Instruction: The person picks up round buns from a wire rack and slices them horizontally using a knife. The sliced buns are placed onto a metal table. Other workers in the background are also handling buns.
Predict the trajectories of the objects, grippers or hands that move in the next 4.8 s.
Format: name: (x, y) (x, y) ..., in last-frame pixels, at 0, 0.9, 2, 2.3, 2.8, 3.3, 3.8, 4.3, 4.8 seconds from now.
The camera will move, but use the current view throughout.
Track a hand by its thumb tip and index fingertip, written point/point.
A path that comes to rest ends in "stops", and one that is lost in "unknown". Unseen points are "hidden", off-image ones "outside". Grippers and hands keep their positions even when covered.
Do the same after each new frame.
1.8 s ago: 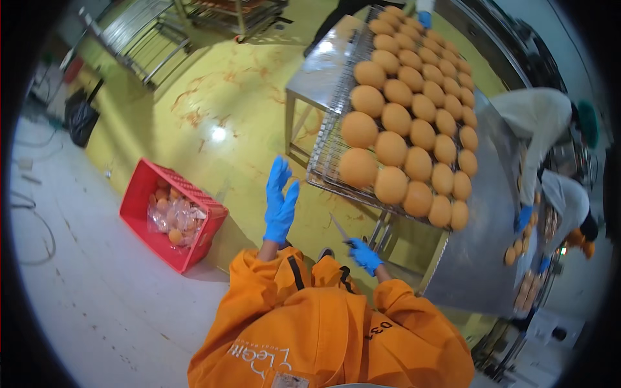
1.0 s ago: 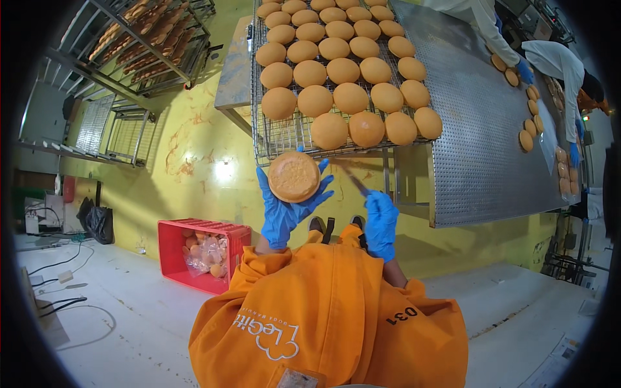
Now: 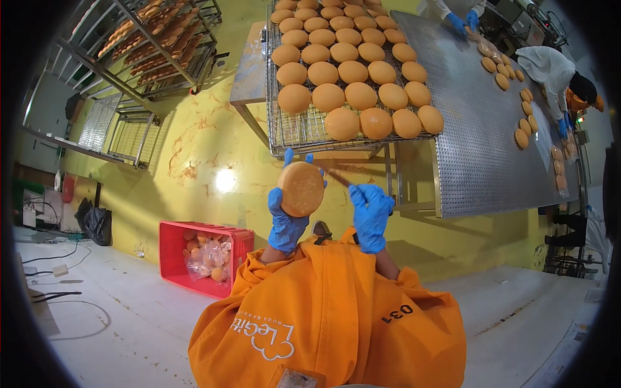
black-handled knife: (345, 184) (438, 172) (371, 191) (382, 180) (446, 168) (397, 184) (395, 192) (410, 172) (446, 195)
round golden bun: (301, 189) (512, 117) stops
round golden bun: (343, 124) (343, 124) (376, 178) (376, 167) (457, 132) (504, 101) stops
round golden bun: (376, 123) (376, 123) (376, 123) (376, 123) (384, 122) (400, 156) (389, 151) (413, 155) (505, 131)
left hand: (275, 186)/(288, 153) (356, 133)/(334, 103) (337, 166)/(353, 155) (335, 162)/(348, 151) (397, 133)/(384, 105) (362, 143)/(379, 128) (352, 150)/(345, 129) (396, 154)/(375, 134) (414, 135)/(406, 108)
right hand: (351, 190)/(354, 193) (441, 164)/(421, 165) (379, 191)/(390, 196) (389, 193)/(390, 183) (444, 154)/(435, 150) (410, 179)/(411, 182) (401, 193)/(404, 202) (409, 182)/(409, 176) (450, 171)/(440, 173)

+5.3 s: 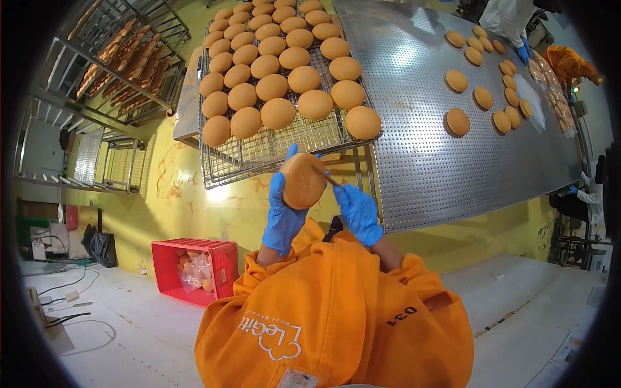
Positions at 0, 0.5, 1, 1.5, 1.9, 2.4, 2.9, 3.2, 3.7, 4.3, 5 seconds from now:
black-handled knife: (332, 181) (334, 195) (343, 193) (344, 196) (349, 192) (353, 183) (341, 201) (337, 201) (322, 209) (333, 194) (355, 184)
round golden bun: (302, 180) (296, 181) (302, 182) (305, 183) (306, 185) (306, 187) (290, 185) (292, 189) (318, 197) (312, 193) (324, 172)
left hand: (272, 169)/(295, 148) (272, 169)/(290, 150) (284, 166)/(298, 150) (283, 165)/(303, 151) (281, 166)/(308, 152) (282, 166)/(310, 155) (259, 179)/(275, 150) (259, 182)/(280, 152) (292, 178)/(312, 164) (299, 189)/(305, 161) (299, 163)/(312, 154)
right hand: (335, 191)/(340, 196) (338, 199)/(353, 209) (347, 200)/(368, 209) (349, 200)/(369, 209) (353, 196)/(372, 206) (357, 193)/(375, 203) (346, 208)/(360, 216) (347, 203)/(361, 212) (328, 208)/(343, 214) (337, 196)/(349, 204) (349, 189)/(354, 184)

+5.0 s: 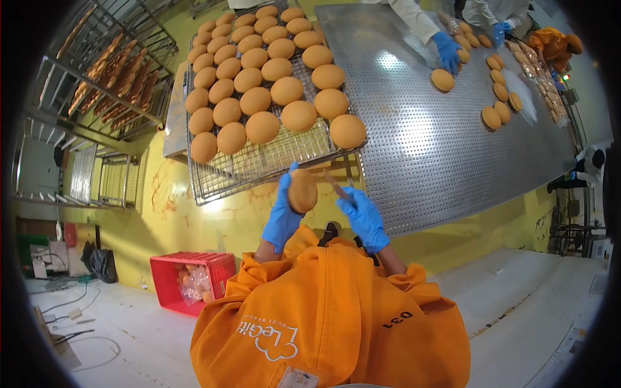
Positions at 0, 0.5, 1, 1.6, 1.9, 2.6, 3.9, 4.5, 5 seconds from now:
black-handled knife: (342, 193) (407, 179) (376, 170) (333, 198) (314, 210) (306, 217) (321, 205) (331, 196) (333, 172)
round golden bun: (303, 190) (425, 116) stops
round golden bun: (347, 131) (353, 132) (346, 179) (304, 190) (281, 199) (262, 206) (273, 212) (266, 203) (206, 182)
left hand: (284, 176)/(297, 166) (361, 147)/(358, 117) (357, 198)/(341, 156) (266, 178)/(305, 161) (265, 202)/(266, 164) (251, 212)/(241, 172) (240, 191)/(276, 162) (248, 188)/(281, 165) (266, 184)/(289, 161)
right hand: (336, 199)/(342, 193) (400, 173)/(386, 173) (357, 172)/(350, 178) (336, 204)/(340, 208) (322, 215)/(330, 221) (316, 219)/(327, 226) (331, 211)/(326, 194) (334, 207)/(336, 193) (324, 187)/(329, 178)

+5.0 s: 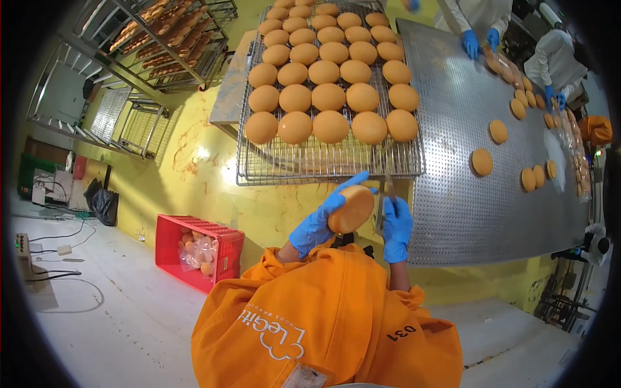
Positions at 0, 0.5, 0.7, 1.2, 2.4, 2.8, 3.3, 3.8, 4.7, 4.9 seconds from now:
black-handled knife: (391, 194) (410, 212) (398, 216) (274, 177) (393, 212) (312, 179) (303, 167) (314, 173) (376, 162) (340, 166)
round golden bun: (351, 209) (444, 181) (493, 186) stops
round golden bun: (261, 127) (261, 127) (265, 127) (248, 168) (486, 147) stops
round golden bun: (295, 127) (295, 127) (295, 127) (295, 127) (296, 125) (285, 152) (274, 167) (280, 165) (473, 132) (473, 132)
round golden bun: (331, 127) (331, 127) (331, 127) (331, 127) (331, 127) (331, 127) (331, 127) (331, 127) (323, 147) (320, 149)
left hand: (338, 193)/(358, 173) (310, 148)/(295, 112) (276, 143)/(264, 106) (219, 164)/(243, 141) (310, 141)/(297, 108) (261, 151)/(295, 129) (254, 155)/(277, 138) (267, 153)/(283, 143) (291, 145)/(324, 124) (291, 147)/(307, 127)
right hand: (379, 206)/(384, 198) (442, 191)/(430, 184) (438, 189)/(414, 179) (274, 179)/(288, 183) (431, 181)/(407, 173) (314, 182)/(323, 182) (296, 167)/(312, 177) (312, 177)/(324, 179) (372, 168)/(371, 172) (343, 170)/(346, 172)

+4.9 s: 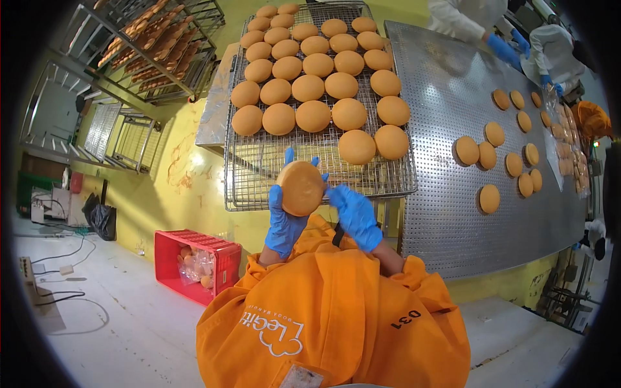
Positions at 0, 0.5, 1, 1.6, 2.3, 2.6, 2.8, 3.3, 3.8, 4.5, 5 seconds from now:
black-handled knife: (326, 193) (309, 196) (318, 204) (325, 199) (413, 223) (378, 197) (349, 196) (339, 196) (333, 197) (323, 203) (402, 162)
round golden bun: (300, 188) (302, 192) (289, 192) (303, 202) (515, 149) stops
round golden bun: (356, 147) (356, 147) (356, 147) (356, 147) (361, 147) (347, 174) (331, 179) (324, 187) (318, 185) (306, 173) (360, 193)
left hand: (272, 183)/(290, 154) (281, 179)/(300, 162) (267, 187)/(281, 161) (326, 215)/(301, 168) (369, 165)/(368, 127) (327, 162)/(347, 154) (300, 165)/(335, 153) (304, 166)/(331, 160) (295, 166)/(323, 159) (274, 173)/(286, 147) (345, 167)/(362, 172)
right hand: (329, 197)/(333, 198) (314, 200)/(323, 201) (322, 207)/(334, 209) (320, 202)/(327, 202) (438, 195)/(426, 188) (390, 188)/(382, 194) (354, 195)/(360, 193) (343, 192)/(350, 189) (340, 197)/(352, 201) (331, 203)/(339, 205) (405, 169)/(407, 171)

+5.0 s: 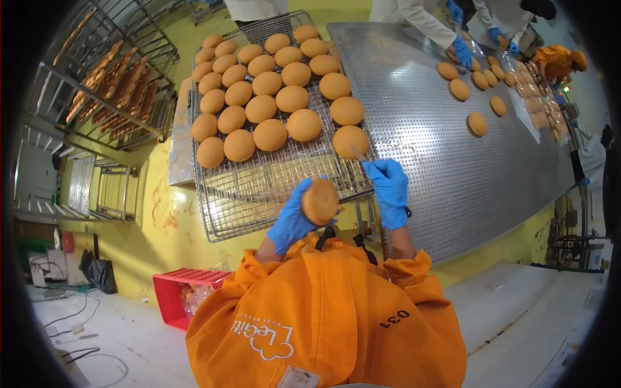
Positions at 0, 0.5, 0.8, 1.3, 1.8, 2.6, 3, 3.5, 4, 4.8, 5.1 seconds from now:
black-handled knife: (363, 160) (425, 180) (381, 185) (340, 187) (334, 185) (344, 174) (360, 177) (375, 194) (321, 199) (359, 191) (363, 193)
round golden bun: (320, 202) (424, 119) (457, 105) (457, 105) (457, 105) (457, 105) (457, 105) hidden hidden hidden hidden
round golden bun: (350, 143) (356, 142) (345, 171) (319, 183) (302, 182) (287, 186) (305, 190) (437, 89) stops
round golden bun: (304, 125) (304, 125) (304, 125) (304, 125) (304, 125) (304, 125) (304, 125) (302, 124) (300, 180) (316, 194) (376, 141)
left hand: (308, 178)/(328, 179) (373, 156)/(369, 126) (331, 155)/(349, 146) (308, 175)/(313, 148) (314, 188)/(312, 154) (258, 169)/(293, 153) (290, 170)/(308, 163) (331, 125)/(323, 100) (273, 163)/(303, 151) (300, 172)/(323, 171) (347, 138)/(355, 143)
right hand: (367, 166)/(370, 167) (427, 184)/(426, 189) (384, 186)/(387, 187) (339, 184)/(345, 182) (339, 187)/(354, 187) (345, 184)/(348, 173) (361, 184)/(364, 178) (370, 196)/(375, 189) (330, 203)/(334, 195) (360, 197)/(363, 195) (367, 196)/(370, 197)

